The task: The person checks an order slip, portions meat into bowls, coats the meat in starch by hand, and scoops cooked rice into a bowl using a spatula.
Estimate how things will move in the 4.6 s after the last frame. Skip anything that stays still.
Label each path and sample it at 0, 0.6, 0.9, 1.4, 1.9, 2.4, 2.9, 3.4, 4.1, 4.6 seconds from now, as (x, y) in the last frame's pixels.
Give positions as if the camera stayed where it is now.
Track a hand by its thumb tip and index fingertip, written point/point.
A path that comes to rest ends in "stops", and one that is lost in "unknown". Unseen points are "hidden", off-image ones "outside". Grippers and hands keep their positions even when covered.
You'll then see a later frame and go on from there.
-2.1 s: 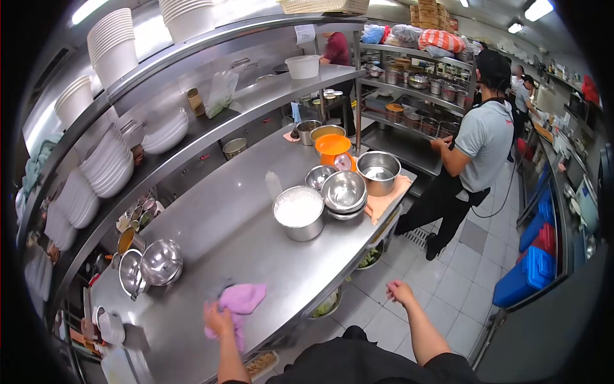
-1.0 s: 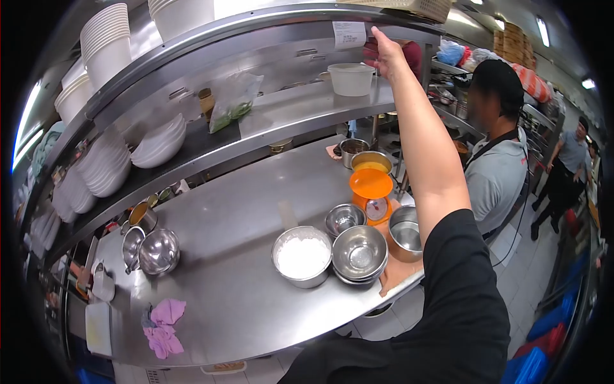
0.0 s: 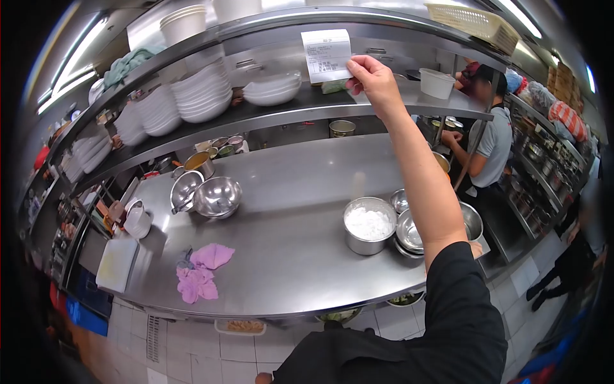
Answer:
white paper order slip: (327, 56) (269, 54) (261, 43) (266, 44) (266, 44) (266, 44) (266, 44) hidden hidden hidden
left hand: (272, 364)/(272, 366) (269, 365)/(270, 367) (267, 366)/(267, 368) (265, 371)/(266, 373) (265, 375)/(265, 377) (265, 365)/(266, 368) outside/(270, 383) outside outside (139, 375)/(143, 378)
right hand: (350, 63)/(345, 63) (277, 58)/(277, 60) (265, 39)/(266, 41) (284, 69)/(289, 70) (305, 263)/(304, 263) (315, 286)/(314, 287) (307, 289)/(311, 297) (219, 339)/(221, 341) (194, 337)/(196, 334) (87, 309)/(89, 310)

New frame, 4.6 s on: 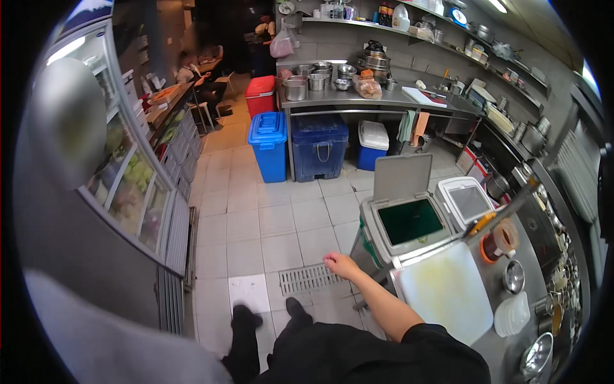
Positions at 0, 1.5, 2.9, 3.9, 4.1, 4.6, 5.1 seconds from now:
steel mixing bowl: hidden (333, 56) (343, 59) (290, 68) stops
handful of pink raw meat pieces: hidden (296, 90) (296, 90) (301, 93) (301, 92) (302, 89) (299, 64)
left hand: (275, 372)/(274, 374) (268, 130)/(267, 134) (263, 102)/(262, 105) (285, 69)/(283, 72) (286, 69)/(284, 72) (286, 70)/(285, 72) (282, 66)/(280, 68)
right hand: (327, 262)/(327, 260) (335, 83)/(335, 83) (349, 56)/(350, 55) (298, 91)/(298, 92) (299, 89)/(296, 93) (300, 85)/(297, 92) (298, 58)/(294, 60)

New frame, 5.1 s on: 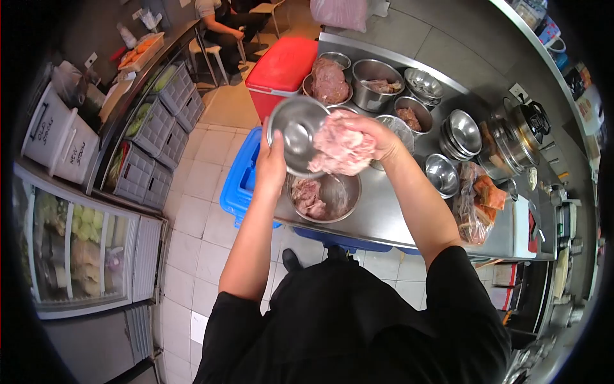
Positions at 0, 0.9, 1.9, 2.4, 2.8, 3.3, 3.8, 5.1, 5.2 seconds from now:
steel mixing bowl: (300, 136) (326, 177) (391, 213) stops
steel mixing bowl: (464, 132) (464, 132) (464, 132) (483, 119) (426, 96) (334, 94) (280, 122) (361, 119) (350, 117)
handful of pink raw meat pieces: (342, 144) (325, 178) (392, 214) stops
portion of white raw meat slices: (389, 142) (389, 142) (389, 142) (389, 142) (389, 142) (384, 143) (380, 150) (365, 119) (355, 114)
left hand: (276, 132)/(274, 123) (288, 156)/(297, 154) (408, 201)/(400, 182) (391, 153)/(387, 142) (413, 90)/(404, 93) (324, 87)/(324, 89) (268, 119)/(272, 122) (341, 107)/(342, 107) (332, 106)/(331, 106)
right hand: (346, 119)/(327, 121) (408, 114)/(401, 104) (483, 138)/(483, 144) (497, 128)/(499, 125) (448, 113)/(447, 114) (379, 150)/(370, 138) (375, 146)/(370, 139) (405, 105)/(403, 98) (399, 129)/(397, 121)

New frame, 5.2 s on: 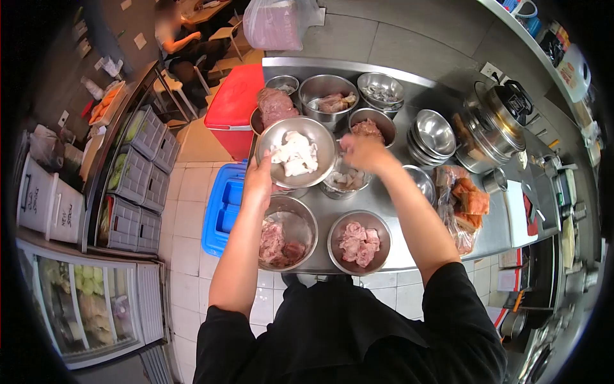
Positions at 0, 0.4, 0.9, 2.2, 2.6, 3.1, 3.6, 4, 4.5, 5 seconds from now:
steel mixing bowl: (359, 243) (359, 243) (359, 243) (359, 243) (359, 243) (359, 243) (359, 243) (359, 243) (368, 252) (415, 344)
steel mixing bowl: (296, 153) (278, 165) (278, 166) (313, 167) (314, 168) (271, 169) (368, 201) (420, 263) (428, 346) outside
handful of pink raw meat pieces: (360, 244) (360, 244) (360, 244) (360, 244) (360, 244) (360, 244) (360, 244) (360, 244) (367, 254) (413, 344)
portion of white raw meat slices: (295, 154) (274, 166) (275, 167) (310, 172) (311, 171) (272, 172) (366, 200) (415, 262) (428, 346) outside
left hand: (267, 152)/(270, 149) (244, 165)/(248, 161) (246, 165)/(253, 162) (278, 164)/(282, 158) (281, 165)/(285, 160) (241, 170)/(247, 166) (345, 176)/(351, 173) (384, 229)/(359, 225) (362, 243)/(369, 235) (422, 341)/(431, 329)
right hand: (348, 157)/(345, 148) (339, 186)/(336, 181) (347, 159)/(344, 152) (328, 156)/(322, 150) (331, 134)/(330, 128) (351, 166)/(346, 154) (398, 211)/(400, 207) (440, 278)/(441, 275) (424, 366)/(427, 364) outside

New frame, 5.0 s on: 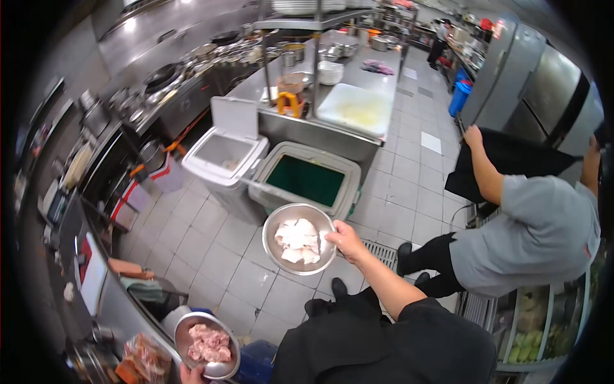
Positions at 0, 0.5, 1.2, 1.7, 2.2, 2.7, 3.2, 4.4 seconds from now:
steel mixing bowl: (207, 346) (342, 187) (385, 100) (402, 78) (378, 62) (375, 53) stops
steel mixing bowl: (299, 239) (403, 167) (451, 128) (457, 114) (448, 87) (423, 62) (394, 38) (375, 32)
handful of pink raw meat pieces: (209, 344) (342, 188) (385, 102) (402, 79) (377, 63) (375, 54) stops
portion of white raw meat slices: (297, 241) (402, 169) (450, 128) (456, 115) (447, 87) (423, 62) (394, 38) (375, 32)
left hand: (199, 364)/(190, 353) (335, 194)/(329, 183) (381, 94)/(378, 93) (403, 74)/(401, 74) (386, 60)/(382, 62) (418, 52)/(415, 54) (392, 38)/(387, 37) (373, 29)/(370, 31)
right hand: (326, 237)/(325, 233) (419, 172)/(422, 172) (457, 134)/(459, 134) (462, 119)/(463, 120) (452, 90)/(453, 90) (430, 63)/(429, 63) (411, 45)/(410, 47) (411, 42)/(411, 44)

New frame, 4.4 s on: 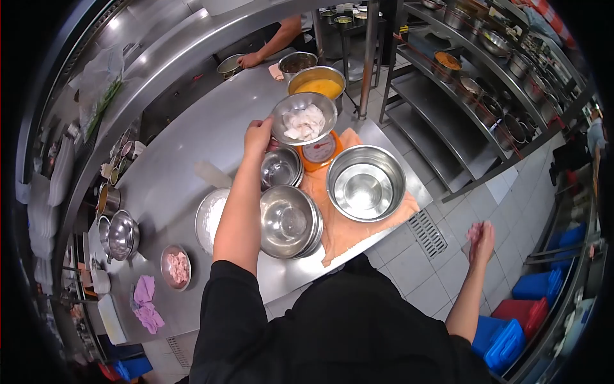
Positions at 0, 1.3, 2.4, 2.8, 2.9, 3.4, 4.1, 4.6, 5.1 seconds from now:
steel mixing bowl: (303, 119) (265, 156) (219, 172) (242, 160) (250, 158) (219, 185) (155, 271) (165, 245) (174, 217)
portion of white raw meat slices: (304, 123) (264, 157) (223, 175) (244, 164) (251, 161) (220, 187) (155, 273) (165, 248) hidden
translucent squeeze bottle: (212, 175) (204, 167) (172, 176) (211, 165) (211, 165) (208, 171) (204, 179) stops
handful of white starch: hidden hidden hidden hidden hidden hidden (232, 226) (204, 212) (171, 216)
left hand: (271, 116)/(269, 124) (199, 166)/(204, 153) (176, 193)/(182, 172) (208, 183)/(205, 159) (212, 180)/(206, 158) (180, 185)/(187, 177) (140, 283)/(144, 275) (147, 249)/(153, 242) (158, 218)/(165, 212)
right hand: (488, 222)/(482, 222) (284, 163)/(289, 149) (240, 163)/(245, 157) (261, 157)/(269, 140) (271, 156)/(275, 141) (239, 178)/(237, 167) (235, 236)/(231, 224) (198, 221)/(202, 207) (174, 229)/(170, 203)

